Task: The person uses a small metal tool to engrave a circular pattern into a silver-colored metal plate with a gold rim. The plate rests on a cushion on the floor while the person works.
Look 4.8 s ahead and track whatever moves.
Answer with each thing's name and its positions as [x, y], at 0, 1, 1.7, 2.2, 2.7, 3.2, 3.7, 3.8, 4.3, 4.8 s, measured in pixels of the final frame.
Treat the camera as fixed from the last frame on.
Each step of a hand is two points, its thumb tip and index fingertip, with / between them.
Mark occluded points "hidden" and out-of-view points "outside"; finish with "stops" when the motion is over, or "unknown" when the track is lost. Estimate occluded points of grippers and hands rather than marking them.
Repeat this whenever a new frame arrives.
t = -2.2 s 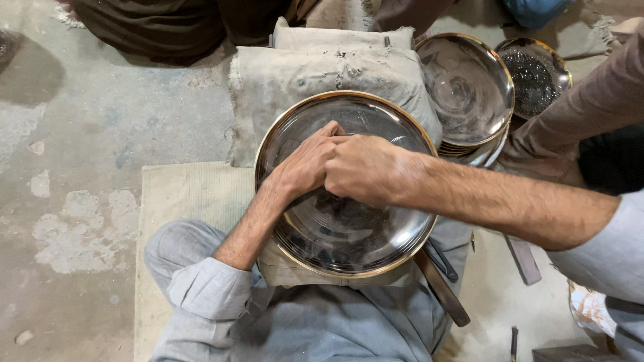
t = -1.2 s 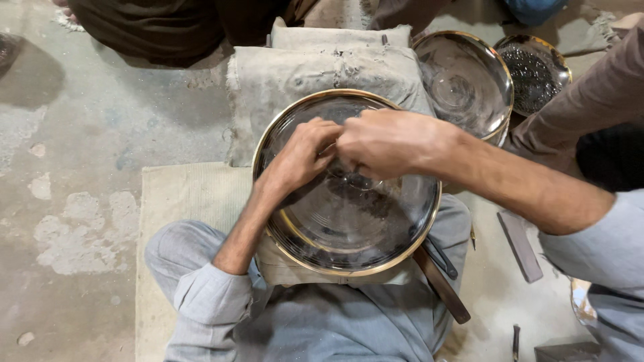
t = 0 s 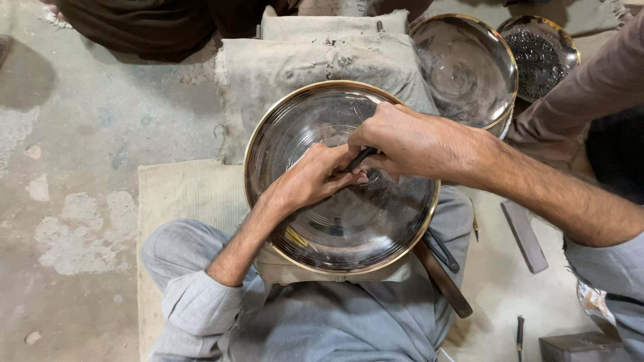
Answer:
small metal engraving tool: [360, 161] [361, 180] [369, 162] [346, 173] [353, 172] [351, 178] [350, 181] [349, 181] [350, 176] [363, 176]
left hand: [368, 179]/[364, 163] [359, 199]/[367, 169] [362, 180]/[369, 160] [357, 185]/[364, 168] [260, 140]/[256, 133] [254, 171]/[249, 163] stops
right hand: [364, 171]/[351, 155] [370, 197]/[368, 181] [360, 180]/[330, 133] [348, 185]/[367, 157] [367, 177]/[350, 163] [376, 173]/[365, 169] [369, 166]/[379, 164] [366, 166]/[378, 163] [382, 160]/[386, 160] [393, 183]/[394, 166]

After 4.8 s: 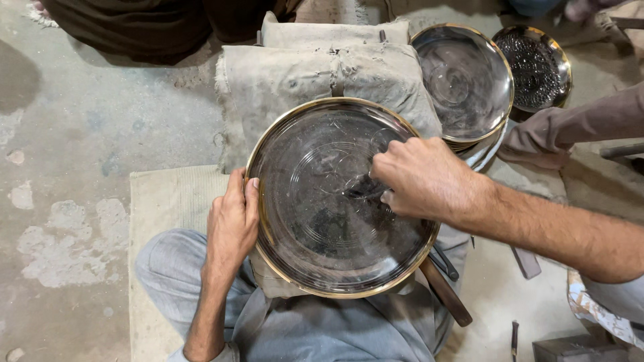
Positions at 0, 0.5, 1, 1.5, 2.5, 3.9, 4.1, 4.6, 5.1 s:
small metal engraving tool: [364, 185] [363, 190] [364, 188] [370, 198] [367, 195] hidden hidden hidden hidden
right hand: [394, 193]/[396, 176] [395, 191]/[399, 185] [389, 187]/[385, 171] [384, 205]/[400, 196] [383, 197]/[394, 188] [364, 212]/[364, 202] [357, 213]/[357, 205] [367, 228]/[377, 219] [374, 223]/[387, 216]

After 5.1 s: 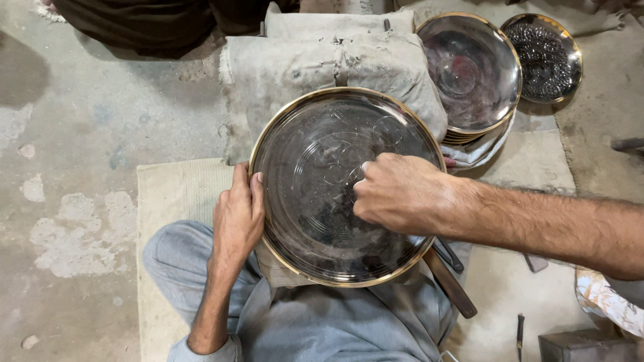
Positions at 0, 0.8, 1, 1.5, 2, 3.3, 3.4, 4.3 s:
small metal engraving tool: hidden hidden [358, 178] [359, 180] hidden [373, 173] stops
left hand: [258, 174]/[253, 165] [254, 176]/[250, 168] [257, 190]/[248, 195] [261, 215]/[249, 229] [359, 177]/[363, 171] [369, 190]/[364, 179] [369, 190]/[367, 175] [368, 190]/[362, 177]
right hand: [378, 215]/[391, 207] [355, 191]/[362, 188] [383, 172]/[385, 173] [371, 186]/[379, 173] [378, 182]/[377, 167] [386, 176]/[367, 168] [384, 175]/[363, 163] [386, 169]/[364, 163]

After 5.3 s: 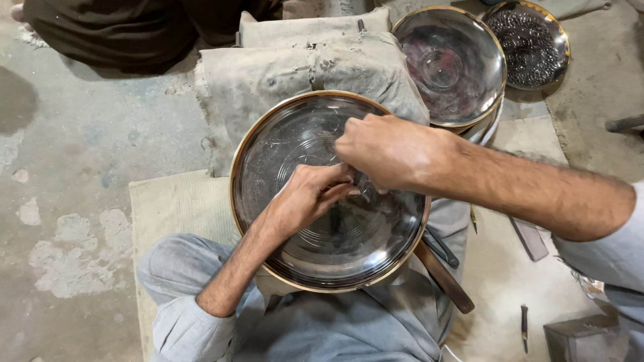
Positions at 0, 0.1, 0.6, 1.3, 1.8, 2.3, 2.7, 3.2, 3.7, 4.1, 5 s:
small metal engraving tool: [360, 188] hidden hidden hidden hidden [350, 187] [346, 179] [346, 182] [343, 182] [339, 185] [337, 185]
left hand: [355, 191]/[348, 182] [352, 194]/[349, 182] [345, 195]/[339, 193] [320, 202]/[324, 196] [338, 202]/[334, 196] [255, 163]/[237, 144] [249, 158]/[241, 143] stops
right hand: [370, 178]/[353, 156] [358, 167]/[357, 160] [341, 187]/[349, 176] [317, 190]/[323, 184] [359, 196]/[363, 196] [379, 189]/[363, 170] [372, 187]/[354, 172] [379, 180]/[377, 171] [364, 189]/[369, 179] [367, 187]/[370, 178] [357, 193]/[364, 186]

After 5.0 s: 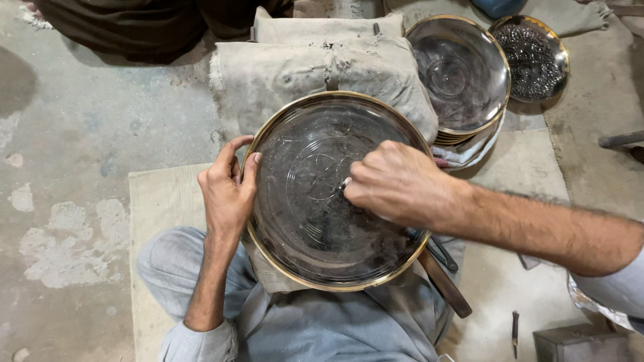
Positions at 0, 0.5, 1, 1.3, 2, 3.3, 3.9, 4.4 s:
right hand: [364, 194]/[371, 188] [382, 194]/[380, 190] [382, 203]/[374, 200] [359, 201]/[373, 196] [372, 213]/[372, 215] [359, 186]/[364, 186] [370, 219]/[375, 220] [385, 207]/[390, 206]

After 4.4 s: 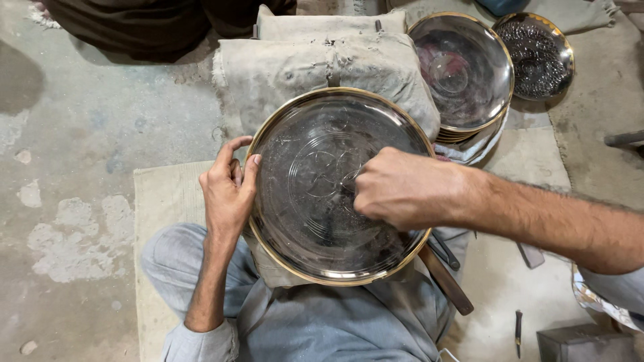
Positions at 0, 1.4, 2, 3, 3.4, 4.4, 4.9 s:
small metal engraving tool: hidden [367, 179] [366, 180] hidden hidden hidden [355, 186]
left hand: [255, 157]/[249, 140] [364, 194]/[366, 178] [362, 194]/[363, 180] [359, 196]/[360, 185] [358, 198]/[359, 189] [329, 204]/[330, 205] [274, 160]/[271, 149]
right hand: [386, 203]/[391, 203] [376, 185]/[360, 168] [369, 184]/[359, 168] [363, 184]/[364, 172] [356, 188]/[361, 179] [336, 193]/[343, 191] [384, 195]/[376, 177]

